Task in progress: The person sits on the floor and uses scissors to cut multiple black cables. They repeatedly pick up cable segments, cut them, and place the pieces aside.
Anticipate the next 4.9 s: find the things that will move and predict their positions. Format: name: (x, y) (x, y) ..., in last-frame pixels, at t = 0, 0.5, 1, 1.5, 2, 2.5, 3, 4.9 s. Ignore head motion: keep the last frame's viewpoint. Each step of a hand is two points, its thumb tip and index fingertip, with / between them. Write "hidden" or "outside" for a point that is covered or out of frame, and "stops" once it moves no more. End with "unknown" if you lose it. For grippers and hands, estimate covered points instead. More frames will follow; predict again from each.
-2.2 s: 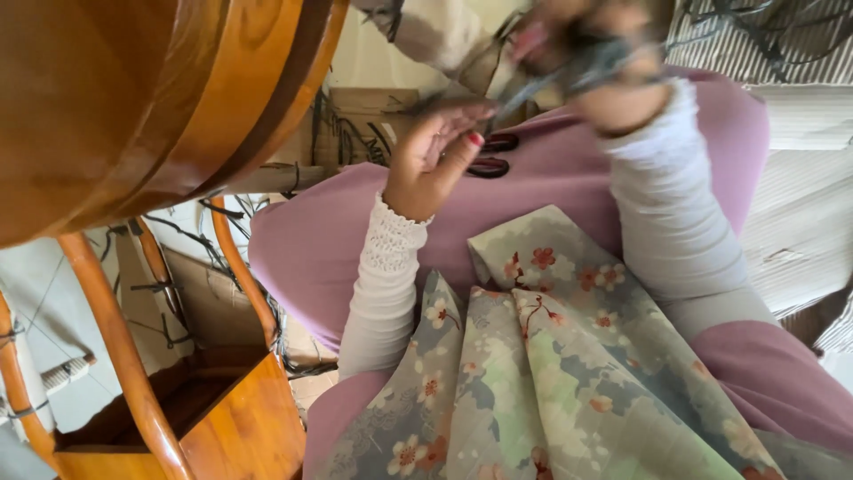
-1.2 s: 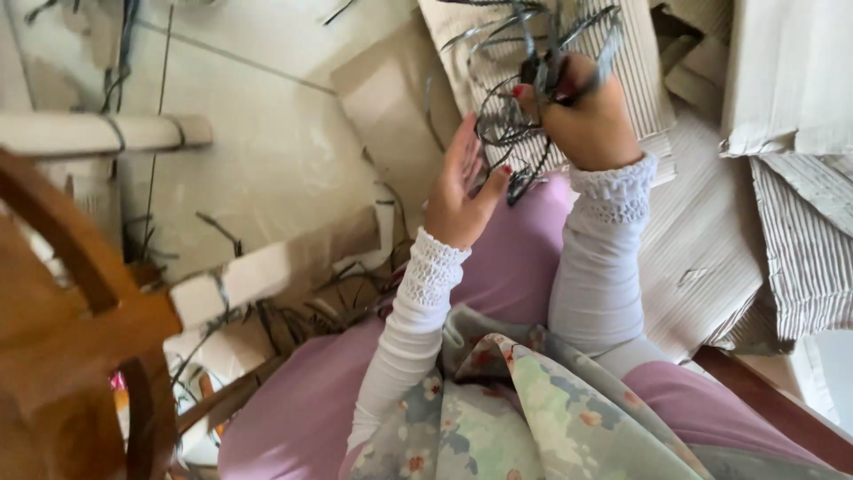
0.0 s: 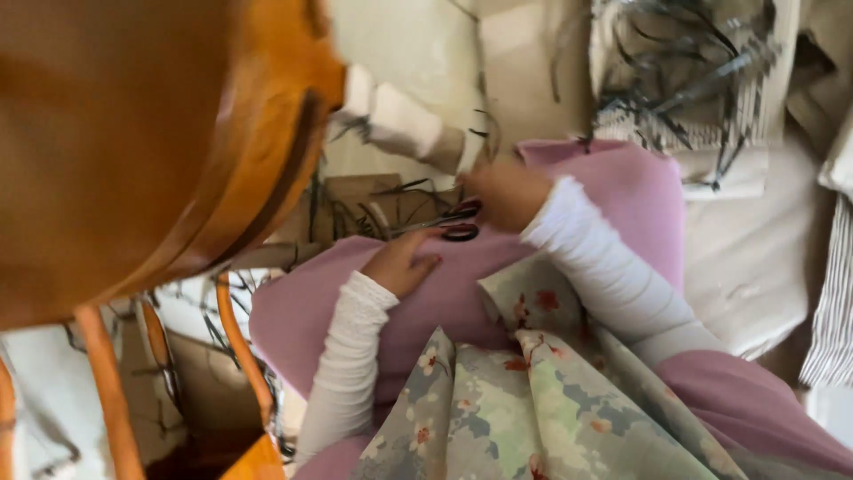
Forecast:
short black plastic cord: hidden hidden hidden (405, 207) (340, 224) (315, 250) (377, 213) hidden
left hand: (434, 261)/(441, 231) (417, 294)/(442, 261) (428, 288)/(441, 285) (419, 221)/(419, 212) (339, 229)/(363, 222) (302, 251)/(317, 248) (360, 206)/(374, 204) (387, 171)/(381, 162)
right hand: (485, 224)/(472, 192) (450, 210)/(449, 201) (422, 185)/(425, 182) (393, 195)/(400, 201) (433, 241)/(433, 212) (400, 226)/(386, 203) (387, 198)/(393, 196) unknown

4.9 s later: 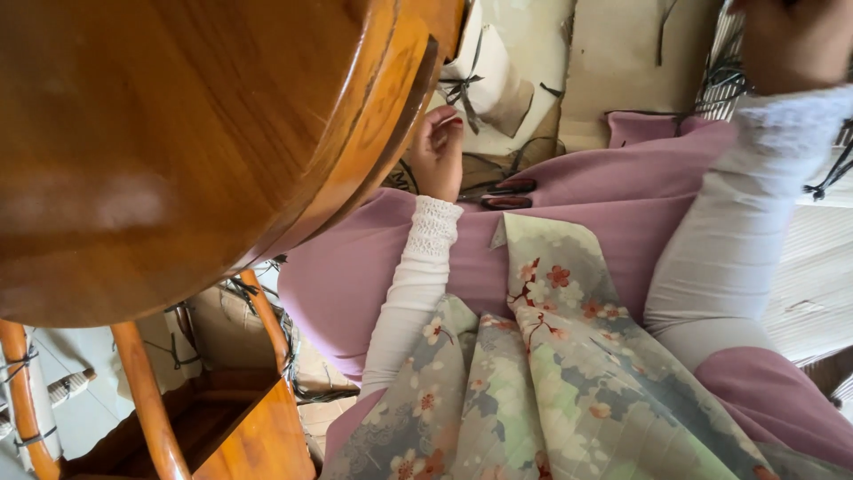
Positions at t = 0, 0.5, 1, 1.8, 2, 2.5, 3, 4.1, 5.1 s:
short black plastic cord: hidden (498, 29) (480, 69) (514, 122) (495, 118) (485, 129) (475, 122) (481, 135) (477, 117)
left hand: (457, 123)/(451, 110) (454, 104)/(419, 77) (434, 134)/(452, 126) (500, 149)/(515, 130) (491, 143)/(502, 128) (473, 125)/(471, 108) (463, 119)/(459, 112) (477, 147)/(486, 152) (429, 126)/(442, 135)

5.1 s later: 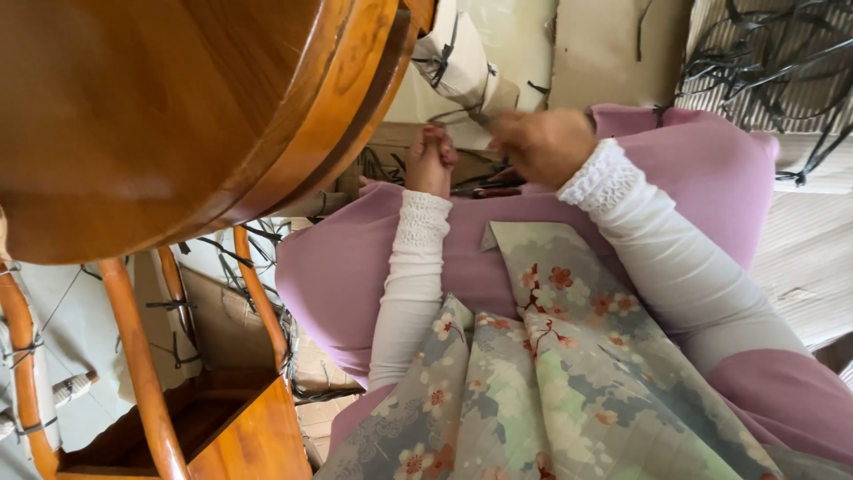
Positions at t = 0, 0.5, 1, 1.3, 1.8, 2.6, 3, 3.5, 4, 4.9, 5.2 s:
short black plastic cord: (469, 112) (465, 99) (476, 91) (475, 92) (489, 93) (482, 94) (473, 101) (462, 97) (467, 98) (484, 91) (485, 82)
left hand: (425, 123)/(437, 132) (405, 117)/(416, 123) (460, 101)/(455, 95) (461, 110)/(459, 107) (479, 104)/(476, 90) (477, 105)/(479, 95) (461, 106)/(458, 103) (451, 102)/(451, 97) (470, 110)/(450, 96) (457, 117)/(458, 114) (486, 183)/(476, 172)
right hand: (501, 140)/(499, 137) (492, 77)/(516, 90) (493, 81)/(508, 92) (488, 81)/(508, 93) (503, 106)/(518, 114) (488, 104)/(503, 73) (490, 96)/(486, 101) (483, 100)/(473, 99) (486, 99)/(483, 102) (526, 51)/(519, 61) unknown

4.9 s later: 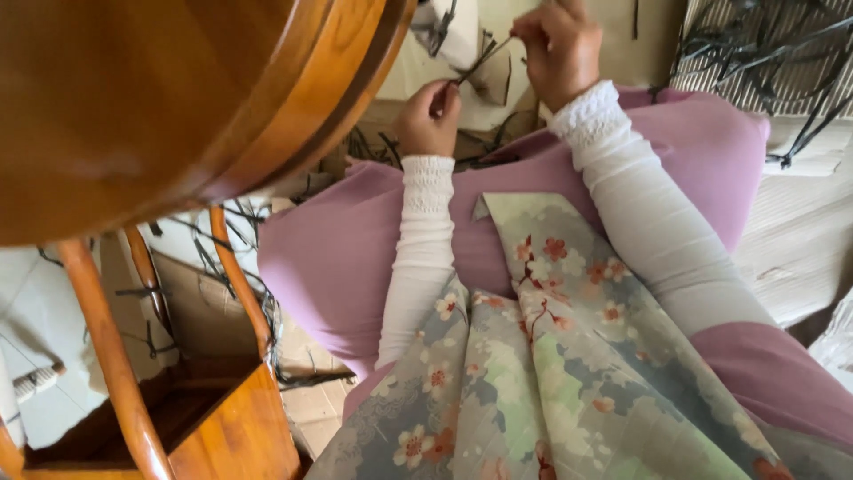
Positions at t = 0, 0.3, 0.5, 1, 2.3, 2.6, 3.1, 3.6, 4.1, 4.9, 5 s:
black-handled scissors: (480, 160) (480, 160) (480, 160) (480, 160) (482, 150) (540, 153) (491, 110) (499, 107) (499, 108) (514, 98) (532, 89)
left hand: (450, 91)/(452, 88) (479, 162)/(468, 151) (484, 206)/(471, 209) (488, 200)/(478, 194) (466, 133)/(466, 116) (456, 127)/(473, 115) (458, 135)/(473, 121) (466, 136)/(476, 121) (468, 67)/(471, 80) (469, 71)/(479, 58) (477, 75)/(484, 63)

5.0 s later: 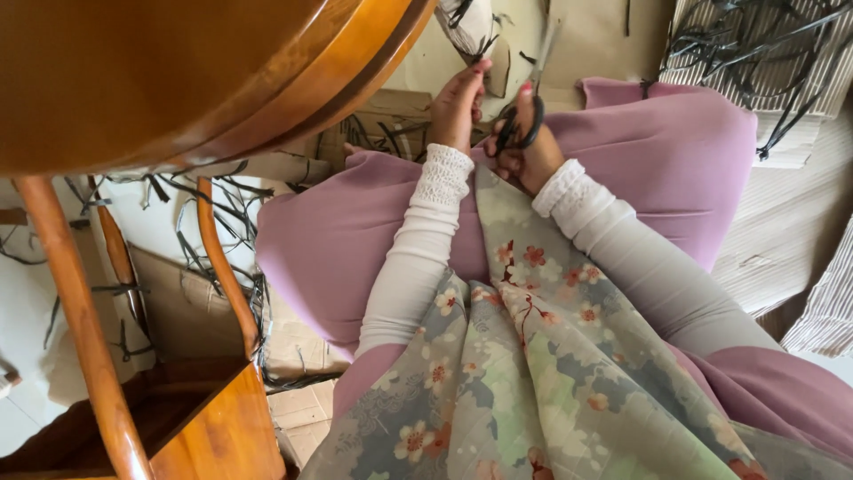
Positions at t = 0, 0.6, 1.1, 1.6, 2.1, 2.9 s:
black-handled scissors: (530, 91) (499, 116) (490, 113) (495, 107) (503, 103) (491, 138)
left hand: (480, 76)/(487, 64) (486, 134)/(487, 115) (476, 134)/(464, 107) (480, 138)/(462, 109) (477, 100)/(495, 85) (508, 170)/(495, 160)
right hand: (529, 87)/(495, 133) (481, 149)/(486, 162) (495, 82)/(508, 52) (500, 118)/(494, 120) (478, 144)/(473, 149) (514, 107)/(536, 72)

